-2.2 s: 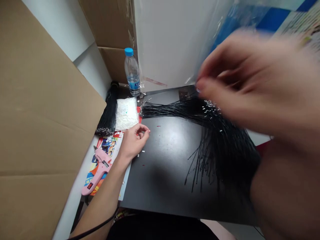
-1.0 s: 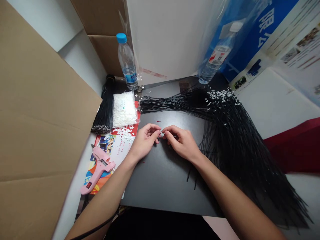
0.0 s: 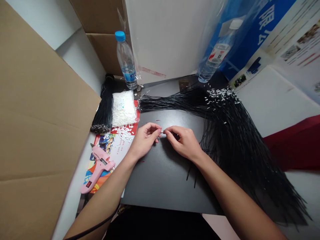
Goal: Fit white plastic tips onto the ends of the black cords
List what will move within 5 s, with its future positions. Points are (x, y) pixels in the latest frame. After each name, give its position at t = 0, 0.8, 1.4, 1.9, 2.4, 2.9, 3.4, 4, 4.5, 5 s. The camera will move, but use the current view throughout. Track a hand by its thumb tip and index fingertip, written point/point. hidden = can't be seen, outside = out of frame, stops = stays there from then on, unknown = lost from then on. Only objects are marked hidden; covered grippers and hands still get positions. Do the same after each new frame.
right hand: (167, 133)/(163, 136) (164, 129)/(164, 132) (164, 132)/(160, 133) (166, 133)/(166, 131) (169, 134)/(169, 140) (166, 133)/(166, 130) (167, 132)/(164, 135) stops

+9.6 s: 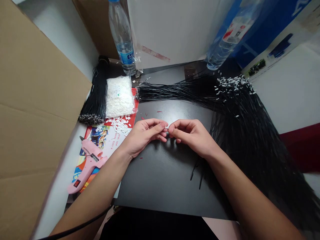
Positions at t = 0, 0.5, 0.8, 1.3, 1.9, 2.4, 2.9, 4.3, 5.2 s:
thin black cord: (169, 129) (169, 129) (170, 129) (169, 129) (167, 127) (170, 124) (169, 124) (178, 95) hidden
left hand: (171, 124)/(169, 127) (172, 127)/(168, 130) (172, 127)/(169, 130) (173, 126)/(168, 130) (173, 123)/(167, 127) (171, 122)/(169, 125) (169, 122)/(167, 125) (133, 120)/(137, 116) (136, 142)/(140, 138)
right hand: (166, 131)/(167, 134) (167, 131)/(168, 135) (167, 133)/(168, 136) (169, 131)/(169, 134) (167, 128)/(168, 133) (169, 125)/(170, 128) (168, 125)/(169, 129) (182, 98)/(180, 95) outside/(158, 13)

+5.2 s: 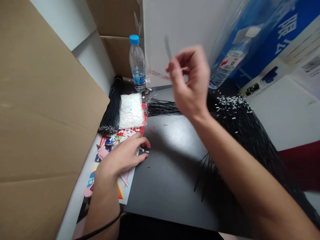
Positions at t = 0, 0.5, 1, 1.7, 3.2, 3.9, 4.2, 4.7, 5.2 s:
thin black cord: (170, 55) (227, 39) (175, 137) (174, 137) (173, 140) (173, 141) (174, 142) stops
small white plastic tip: hidden hidden (170, 137) (171, 137) (172, 139) (172, 140) (172, 140) (173, 142) (174, 144)
left hand: (146, 153)/(149, 149) (150, 149)/(152, 151) (171, 139)/(168, 138) (175, 138)/(171, 136) (173, 140)/(172, 138) (174, 141)/(172, 139) (174, 142)/(172, 140) (177, 144)/(173, 142) (177, 145)/(174, 143)
right hand: (174, 60)/(171, 68) (232, 56)/(223, 48) (181, 141)/(176, 140) (177, 139)/(175, 138) (174, 140)/(173, 143) (175, 142)/(174, 145) (175, 143)/(174, 145) (175, 145)/(175, 148) (175, 147)/(174, 150)

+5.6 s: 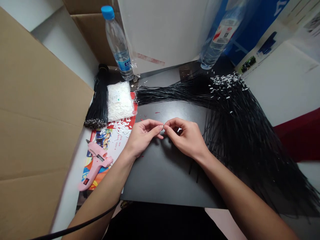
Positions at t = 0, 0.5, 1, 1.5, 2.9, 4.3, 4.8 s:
thin black cord: (165, 126) (165, 127) (164, 127) (163, 126) (168, 125) (140, 95) hidden
left hand: (166, 126)/(163, 126) (167, 127)/(164, 126) (166, 126)/(162, 126) (167, 123)/(162, 123) (167, 122)/(164, 118) (138, 132)/(142, 133) (155, 119)/(155, 116)
right hand: (165, 128)/(163, 130) (166, 129)/(165, 132) (165, 128)/(163, 131) (165, 128)/(164, 129) (170, 127)/(168, 130) (142, 100)/(142, 103) (149, 81)/(146, 83)

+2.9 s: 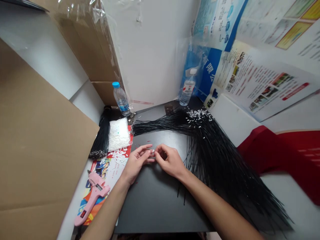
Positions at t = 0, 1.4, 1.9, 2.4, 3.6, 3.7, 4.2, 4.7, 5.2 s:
thin black cord: (155, 152) (135, 128) hidden hidden hidden hidden hidden hidden hidden
thin black cord: hidden hidden (139, 123) (163, 109) (154, 151) stops
left hand: (153, 150)/(152, 146) (132, 159)/(137, 160) (145, 148)/(146, 146) (153, 149)/(152, 145) (154, 149)/(152, 148) (154, 149)/(152, 149) (154, 150)/(153, 149) (153, 150)/(153, 151) (154, 150)/(153, 153)
right hand: (157, 154)/(156, 156) (136, 133)/(136, 134) (141, 122)/(139, 122) (169, 108)/(163, 110) (156, 151)/(154, 153) stops

